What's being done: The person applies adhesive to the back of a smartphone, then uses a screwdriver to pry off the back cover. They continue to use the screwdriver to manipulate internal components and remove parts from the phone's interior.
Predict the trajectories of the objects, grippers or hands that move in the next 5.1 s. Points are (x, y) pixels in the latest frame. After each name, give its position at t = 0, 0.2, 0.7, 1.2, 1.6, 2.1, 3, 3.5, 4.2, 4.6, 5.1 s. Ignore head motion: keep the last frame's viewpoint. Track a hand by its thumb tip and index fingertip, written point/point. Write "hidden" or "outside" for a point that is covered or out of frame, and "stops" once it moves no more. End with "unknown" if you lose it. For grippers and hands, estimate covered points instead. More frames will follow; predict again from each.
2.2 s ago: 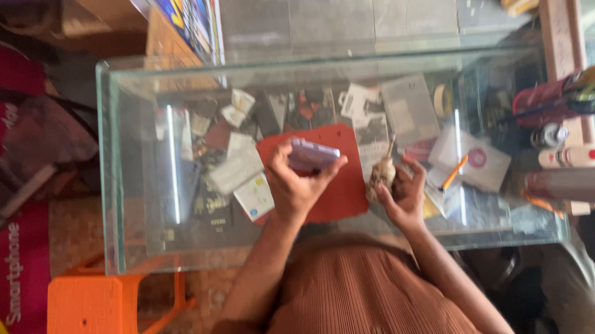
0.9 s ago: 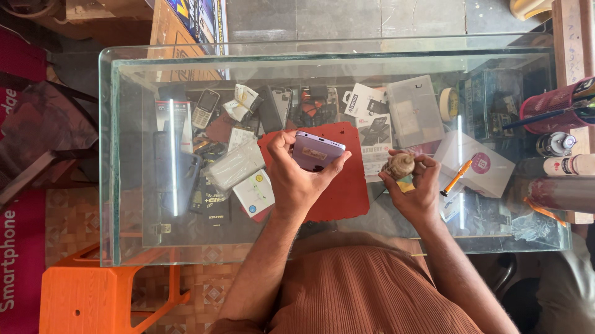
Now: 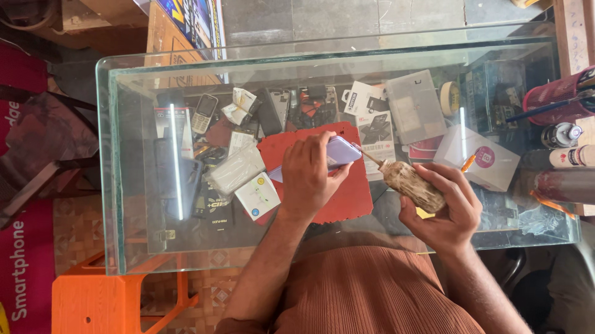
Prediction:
lavender smartphone: (335, 153) (338, 153) (334, 153) (315, 154) (311, 158) (308, 156) (305, 151) (318, 151) (319, 153) (315, 152) (311, 150)
adhesive bottle with needle tip: (411, 185) (411, 188) (403, 186) (412, 194) (398, 196) (388, 192) (372, 201) (369, 194) (353, 198) (340, 210) (349, 209)
left hand: (347, 159)/(332, 132) (348, 156)/(335, 133) (346, 159)/(331, 134) (341, 157)/(301, 133) (341, 156)/(296, 138) (312, 160)/(294, 136) (289, 157)/(290, 127) (273, 170)/(305, 125) (277, 173)/(308, 126) (271, 171)/(301, 123) (264, 165)/(295, 123)
right hand: (405, 193)/(423, 167) (402, 194)/(422, 170) (396, 192)/(415, 168) (405, 200)/(424, 175) (389, 203)/(408, 177) (382, 200)/(397, 176) (368, 213)/(373, 187) (366, 203)/(378, 179) (352, 208)/(356, 183) (343, 222)/(340, 196) (349, 220)/(348, 195)

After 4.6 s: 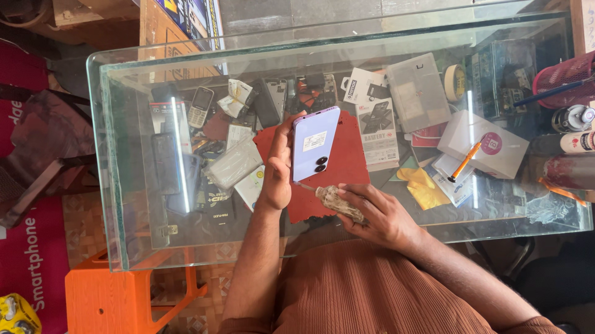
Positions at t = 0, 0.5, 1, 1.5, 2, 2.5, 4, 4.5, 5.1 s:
lavender smartphone: (314, 144) (310, 142) (309, 142) (312, 143) (318, 148) (320, 146) (311, 155) (300, 151) (315, 159)
adhesive bottle with needle tip: (340, 203) (350, 202) (369, 197) (379, 188) (395, 172) (404, 169) (463, 116) stops
thin metal pry tool: hidden hidden hidden hidden hidden hidden hidden (432, 125) (370, 166)
left hand: (268, 165)/(300, 114) (262, 159)/(293, 114) (263, 156)/(291, 114) (267, 159)/(295, 115) (277, 164)/(304, 122) (296, 165)/(307, 123) (342, 157)/(297, 124) (331, 152)/(284, 122) (343, 160)/(298, 130)
right hand: (344, 215)/(341, 189) (351, 213)/(349, 187) (368, 208)/(371, 183) (377, 198)/(383, 172) (388, 179)/(404, 157) (393, 178)/(416, 159) outside (494, 145)/(497, 148) (378, 168)/(379, 165)

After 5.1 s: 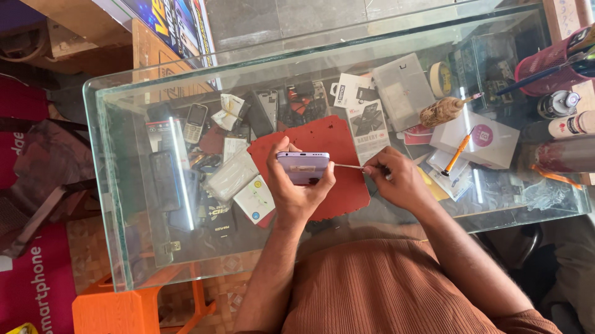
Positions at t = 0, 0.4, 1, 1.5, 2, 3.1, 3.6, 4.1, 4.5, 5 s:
lavender smartphone: (303, 166) (310, 167) (314, 169) (314, 169) (315, 168) (304, 158) (281, 158) (280, 163) (293, 162) (306, 161)
phone back cover: hidden hidden hidden hidden hidden (300, 178) (290, 179) (281, 179) (276, 178) (295, 196)
thin metal pry tool: (361, 168) (407, 169) (408, 189) (410, 194) (407, 205) (386, 157) (373, 173) (366, 173) (344, 157) (337, 146)
left hand: (331, 165)/(284, 139) (336, 165)/(291, 144) (341, 168)/(296, 148) (342, 168)/(298, 149) (342, 168)/(298, 153) (332, 175)/(287, 152) (279, 160)/(245, 141) (272, 166)/(244, 140) (282, 173)/(252, 145) (291, 178)/(278, 143)
right hand: (369, 169)/(370, 167) (388, 173)/(393, 166) (360, 170)/(369, 169) (358, 171)/(368, 174) (354, 170)/(364, 176) (337, 173)/(343, 164) (333, 186)/(336, 179) (331, 188)/(334, 182) (340, 173)/(333, 166) (333, 161)/(339, 155)

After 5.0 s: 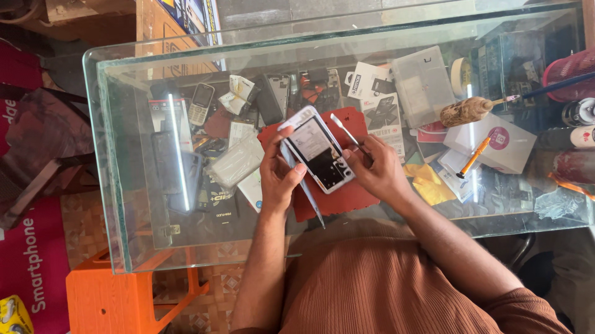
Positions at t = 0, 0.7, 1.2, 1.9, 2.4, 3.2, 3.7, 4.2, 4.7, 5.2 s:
lavender smartphone: (317, 150) (344, 153) (340, 156) (339, 156) (362, 158) (349, 159) stops
phone back cover: (303, 186) (245, 161) (234, 154) (241, 155) (241, 155) (241, 155) (241, 155) (241, 155) (241, 155) (237, 150)
thin metal pry tool: (351, 137) (380, 156) (363, 157) (417, 145) (424, 152) stops
orange screwdriver: (474, 157) (474, 157) (474, 157) (474, 157) (474, 157) (421, 178) (380, 198) (358, 172) (348, 175) (335, 178)
red work mat: (321, 165) (321, 165) (321, 165) (321, 165) (345, 161) (343, 165) stops
left hand: (301, 167)/(289, 130) (242, 174)/(205, 164) (255, 168)/(232, 173) (323, 194)/(292, 154) (347, 193)/(317, 151) (329, 186)/(310, 140) (329, 187)/(308, 143) (332, 192)/(312, 142) (331, 191)/(311, 143) (271, 169)/(249, 152)
right hand: (345, 152)/(352, 146) (356, 167)/(356, 169) (353, 173)/(344, 176) (417, 159)/(415, 146) (452, 155)/(464, 152) (430, 183)/(433, 176) (371, 206)/(377, 198) (353, 178)/(371, 170) (345, 181)/(357, 171) (335, 186)/(336, 182)

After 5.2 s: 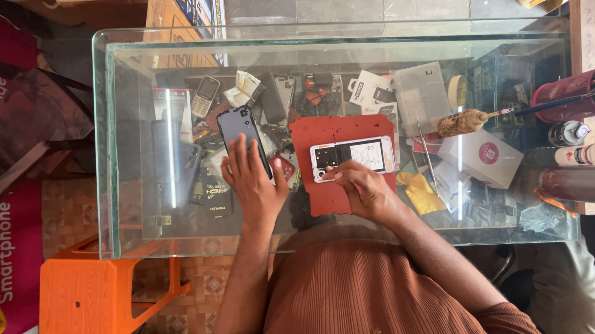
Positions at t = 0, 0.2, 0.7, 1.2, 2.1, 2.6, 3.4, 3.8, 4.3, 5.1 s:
phone back cover: (242, 139) (264, 151) (274, 156) stops
orange screwdriver: (338, 173) (343, 173) (338, 167) (347, 166) (343, 165) (361, 158) (405, 148) (386, 148) (376, 150) (345, 156)
left hand: (275, 160)/(255, 142) (289, 172)/(279, 156) (327, 181)/(325, 172) (329, 182)/(328, 173) (330, 184)/(326, 173) (335, 179)/(330, 174) (333, 174)/(330, 172) (335, 179)/(331, 173) (315, 170)/(308, 167) (279, 167)/(273, 162)
right hand: (338, 181)/(341, 176) (332, 178)/(336, 173) (342, 175)/(346, 161) (336, 176)/(354, 156) (344, 184)/(354, 161) (361, 166)/(379, 149) (396, 156)/(430, 133) (379, 157)/(409, 134) (364, 158)/(396, 137) (342, 162)/(353, 148)

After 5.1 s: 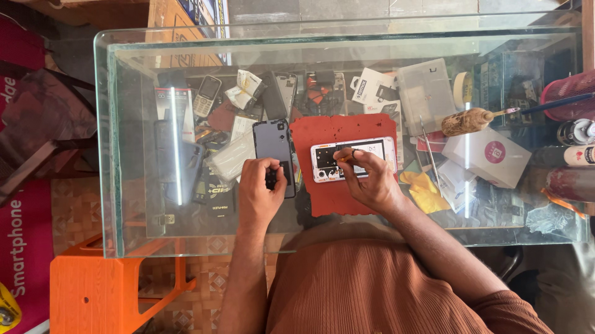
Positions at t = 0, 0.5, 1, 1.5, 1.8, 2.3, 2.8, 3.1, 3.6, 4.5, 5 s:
phone back cover: (274, 156) (272, 150) (274, 155) (281, 164) stops
orange screwdriver: (347, 158) (342, 160) (344, 159) (337, 153) (340, 154) (341, 156) (343, 153) (358, 151) (377, 144) (381, 148) (344, 164)
left hand: (280, 169)/(274, 164) (279, 167)/(276, 155) (283, 169)/(282, 160) (317, 181)/(313, 171) (335, 185)/(331, 168) (335, 185)/(331, 169) (334, 184)/(331, 168) (334, 182)/(332, 169) (333, 169)/(333, 164) (329, 161)/(325, 155) (284, 169)/(280, 160)
right hand: (344, 164)/(355, 150) (335, 163)/(345, 152) (337, 158)/(347, 146) (338, 161)/(342, 151) (336, 158)/(346, 141) (344, 170)/(351, 154) (340, 159)/(351, 142) (356, 158)/(370, 142) (371, 153)/(396, 127) (374, 159)/(401, 131) (339, 174)/(356, 155)

